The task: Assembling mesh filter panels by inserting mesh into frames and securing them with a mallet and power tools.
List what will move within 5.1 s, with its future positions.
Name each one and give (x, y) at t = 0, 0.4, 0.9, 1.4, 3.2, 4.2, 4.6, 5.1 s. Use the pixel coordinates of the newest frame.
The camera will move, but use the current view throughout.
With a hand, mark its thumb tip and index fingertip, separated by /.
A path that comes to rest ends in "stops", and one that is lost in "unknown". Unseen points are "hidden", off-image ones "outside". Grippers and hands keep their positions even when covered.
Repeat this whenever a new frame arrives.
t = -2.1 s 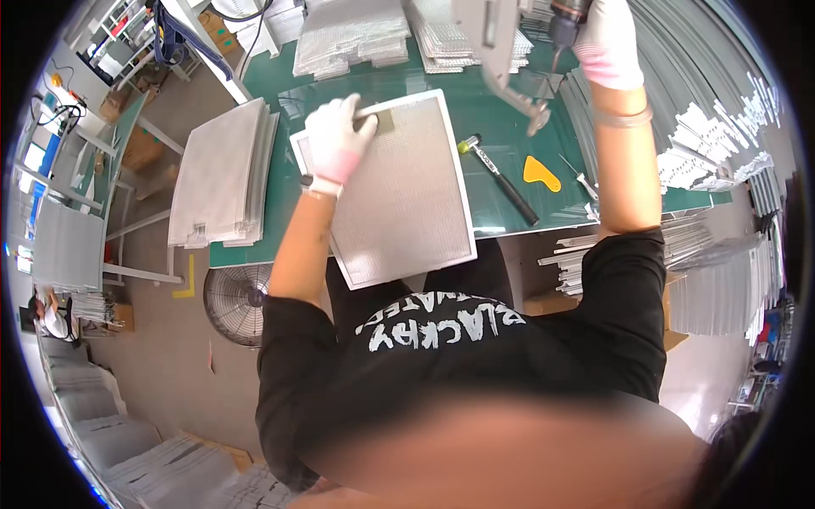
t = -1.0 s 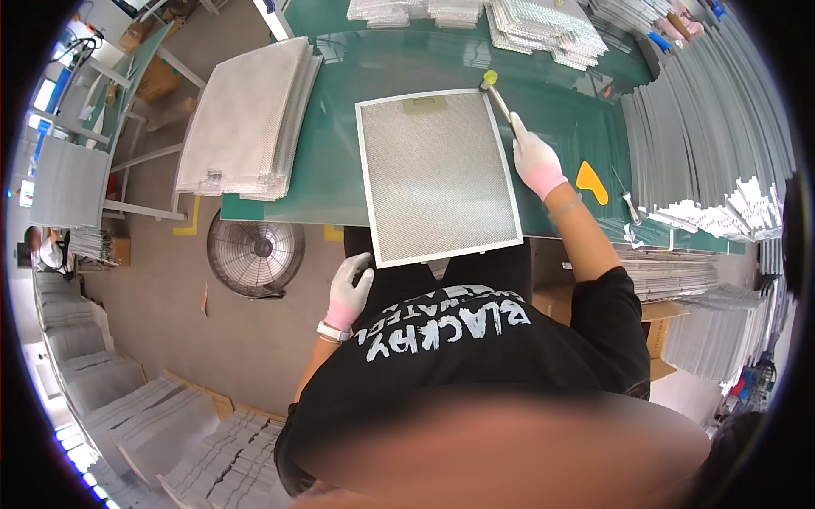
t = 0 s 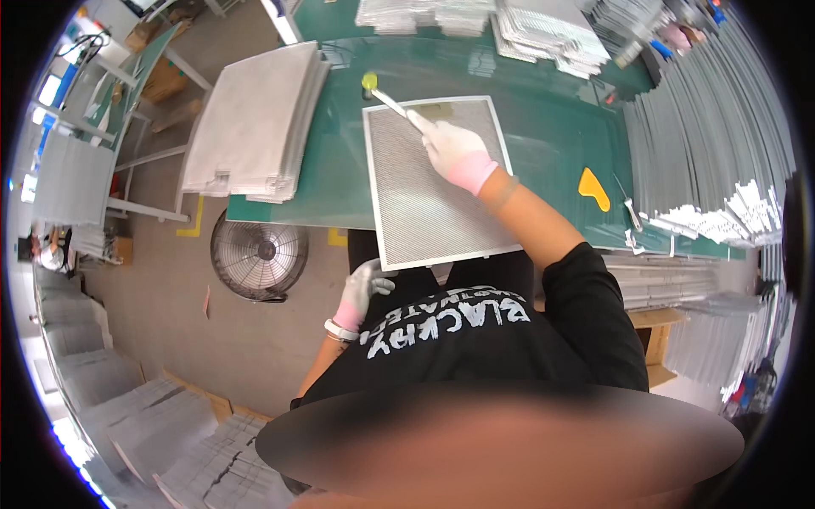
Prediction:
framed mesh filter panel: (439, 185) (446, 158) (451, 155) (436, 193) hidden hidden hidden hidden
mallet with yellow-green head: (405, 113) (572, 220) (559, 203) (556, 155) stops
notched fine mesh sheet: hidden hidden hidden hidden (248, 118) (443, 146) (442, 123) (442, 123)
left hand: (374, 269)/(383, 259) (379, 252)/(392, 243) (429, 249)/(421, 224) (416, 274)/(414, 272) (258, 168)/(233, 160) (423, 185)/(415, 146) (407, 46)/(379, 16) outside
right hand: (433, 142)/(417, 116) (572, 244)/(574, 217) (563, 235)/(569, 204) (460, 143)/(447, 98) unknown

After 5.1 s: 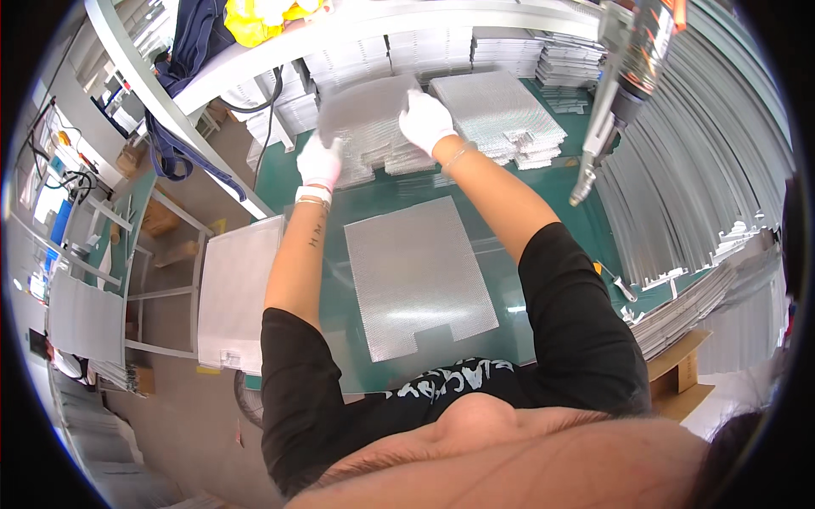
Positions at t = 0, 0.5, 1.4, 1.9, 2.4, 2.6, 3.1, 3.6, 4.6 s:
notched expanded mesh sheet: (372, 117) (381, 150) (412, 277) (415, 274) (422, 280) stops
notched expanded mesh sheet: (497, 107) (497, 107) (497, 107) (497, 107) (496, 113) (490, 105) (495, 112) (500, 97) (416, 284)
left hand: (339, 139)/(314, 129) (319, 201)/(310, 185) (388, 334)/(361, 325) (385, 330)/(354, 317) (387, 327)/(374, 300) (371, 338)/(347, 312) (389, 346)/(366, 317) (385, 354)/(362, 326) (361, 328)/(341, 304)
right hand: (404, 115)/(415, 99) (467, 172)/(459, 124) (467, 304)/(473, 270) (468, 303)/(474, 271) (470, 135)/(494, 127) (476, 118)/(504, 106) (486, 140)/(507, 132) (488, 139)/(514, 124) (490, 306)/(508, 252)

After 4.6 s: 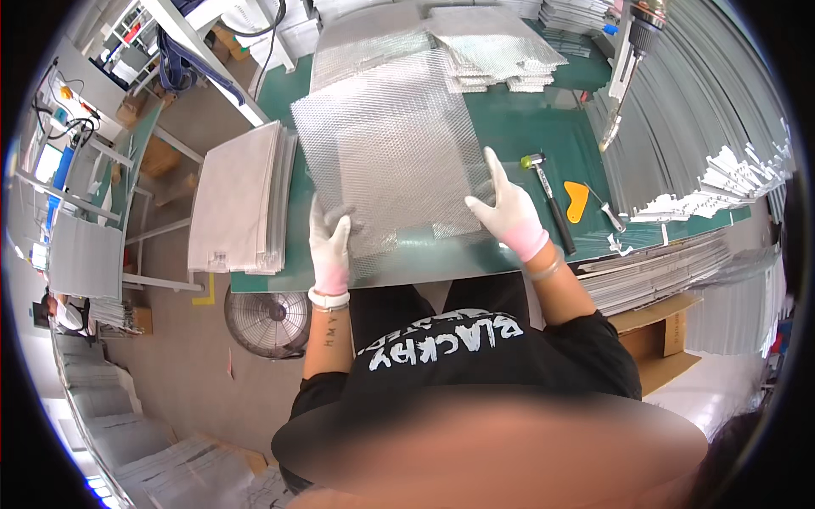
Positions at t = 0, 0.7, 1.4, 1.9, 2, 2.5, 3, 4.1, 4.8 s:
notched expanded mesh sheet: (391, 153) (400, 171) (407, 171) (388, 168) (388, 168) (390, 171) (386, 176) hidden (397, 179)
bunch of grey-beige latches: hidden hidden hidden (634, 346) (631, 342) (620, 329) (613, 332) hidden (652, 360)
left hand: (343, 217)/(327, 194) (377, 213)/(347, 186) (374, 208)/(343, 181) (347, 195)/(338, 172) (347, 192)/(338, 170) (347, 201)/(337, 180) (346, 204)/(335, 183) unknown
right hand: (470, 201)/(489, 149) (456, 199)/(466, 168) (448, 199)/(456, 174) (573, 306)/(575, 298) (626, 333)/(626, 328) (576, 337)/(599, 319) (568, 341)/(591, 320) (567, 351)/(579, 325) (650, 373)/(666, 352)

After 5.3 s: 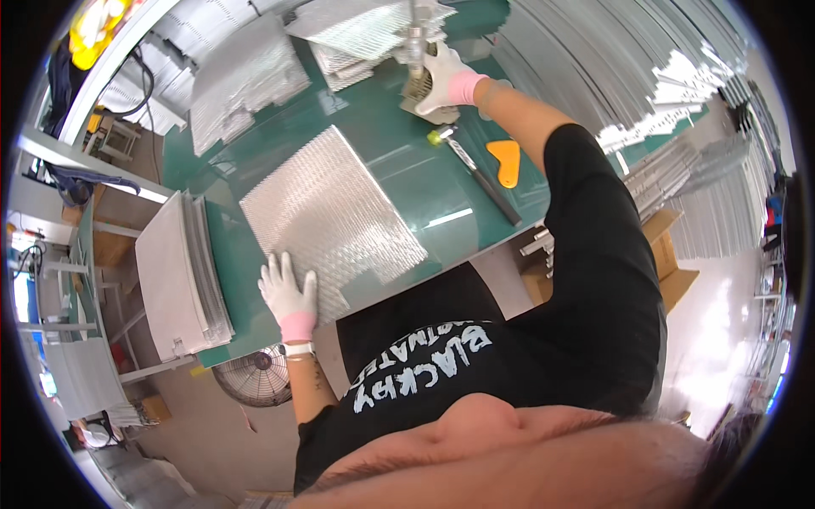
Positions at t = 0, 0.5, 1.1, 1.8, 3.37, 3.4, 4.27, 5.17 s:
notched expanded mesh sheet: (331, 216) (338, 232) (338, 238) (338, 238) (342, 237) (343, 237) (343, 239) (367, 256)
bunch of grey-beige latches: (427, 95) (407, 81) (413, 87) stops
single grey-beige latch: hidden (423, 107) (394, 119) (384, 192) (375, 325) (376, 325) (373, 322) (423, 321)
left hand: (310, 276)/(284, 254) (327, 294)/(295, 271) (292, 291)/(259, 276) (279, 281)/(248, 266) (369, 325)/(366, 304) (370, 325)/(366, 304) (388, 353)/(394, 338) (418, 294)/(414, 262)
right hand: (424, 105)/(414, 62) (448, 115)/(437, 95) (401, 124)/(403, 109) (395, 185)/(393, 164) (393, 307)/(386, 299) (392, 308)/(386, 300) (397, 305)/(394, 306) (435, 280)/(427, 284)

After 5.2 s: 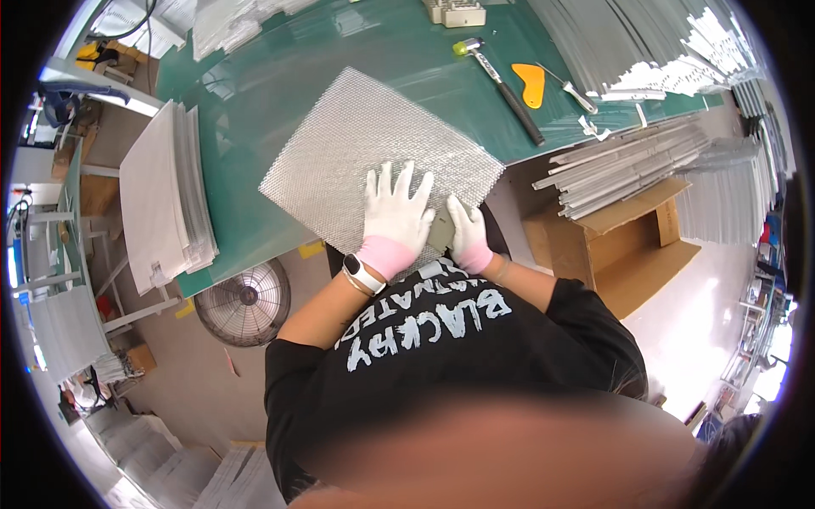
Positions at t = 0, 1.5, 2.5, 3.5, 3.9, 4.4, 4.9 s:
notched expanded mesh sheet: (376, 165) (348, 111) (351, 145) (302, 120) (285, 135) (300, 80) outside
single grey-beige latch: (441, 232) (358, 231) (358, 231) (358, 231) (358, 231) (352, 199) (243, 395)
bendable aluminium frame strip: hidden (413, 229) (465, 254) (449, 206) (430, 216) (473, 234) (406, 249)
left hand: (430, 209)/(428, 173) (206, 278)/(247, 258) (401, 204)/(419, 195) (376, 135)/(389, 117) (236, 229)/(224, 218) (239, 209)/(212, 183) (146, 205)/(134, 177)
right hand: (448, 198)/(438, 202) (566, 168)/(550, 167) (432, 173)/(428, 157) (364, 110)/(366, 97) (354, 137)/(355, 135) (419, 129)/(415, 127) (466, 24)/(454, 4)

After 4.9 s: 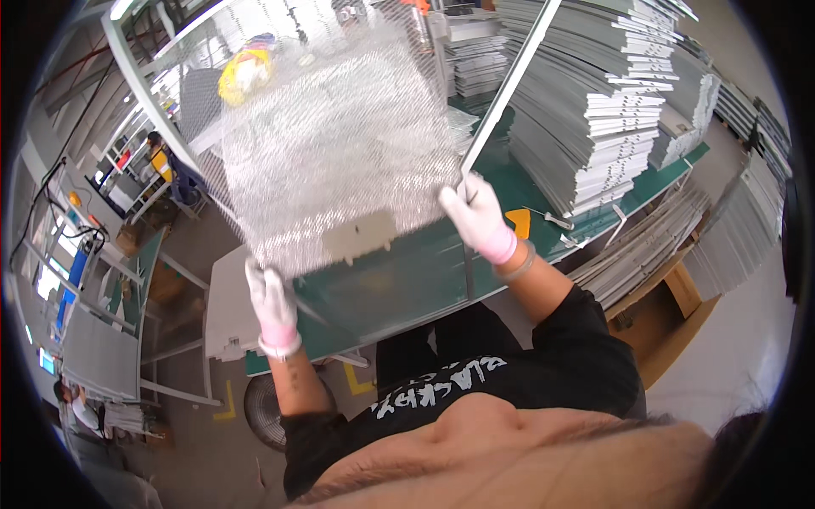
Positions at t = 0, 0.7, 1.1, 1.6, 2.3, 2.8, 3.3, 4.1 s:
notched expanded mesh sheet: (334, 153) (322, 131) (336, 153) (338, 164) (353, 185) (353, 192) (350, 187) (356, 202)
single grey-beige latch: (359, 235) (357, 211) (378, 236) (360, 223) (361, 226) (367, 230) (354, 218) (355, 232)
bendable aluminium frame strip: (420, 318) (401, 283) (408, 282) (397, 282) (396, 278) (398, 278) (391, 276) (389, 276)
left hand: (269, 271)/(264, 254) (305, 244)/(295, 230) (334, 270)/(324, 252) (291, 231)/(287, 219) (302, 242)/(295, 231) (298, 256)/(293, 248) (286, 240)/(282, 223) (301, 259)/(293, 244)
right hand: (438, 192)/(433, 183) (438, 182)/(434, 163) (444, 218)/(437, 204) (434, 171)/(442, 174) (445, 191)/(443, 186) (443, 196)/(451, 199) (429, 171)/(433, 169) (440, 197)/(456, 204)

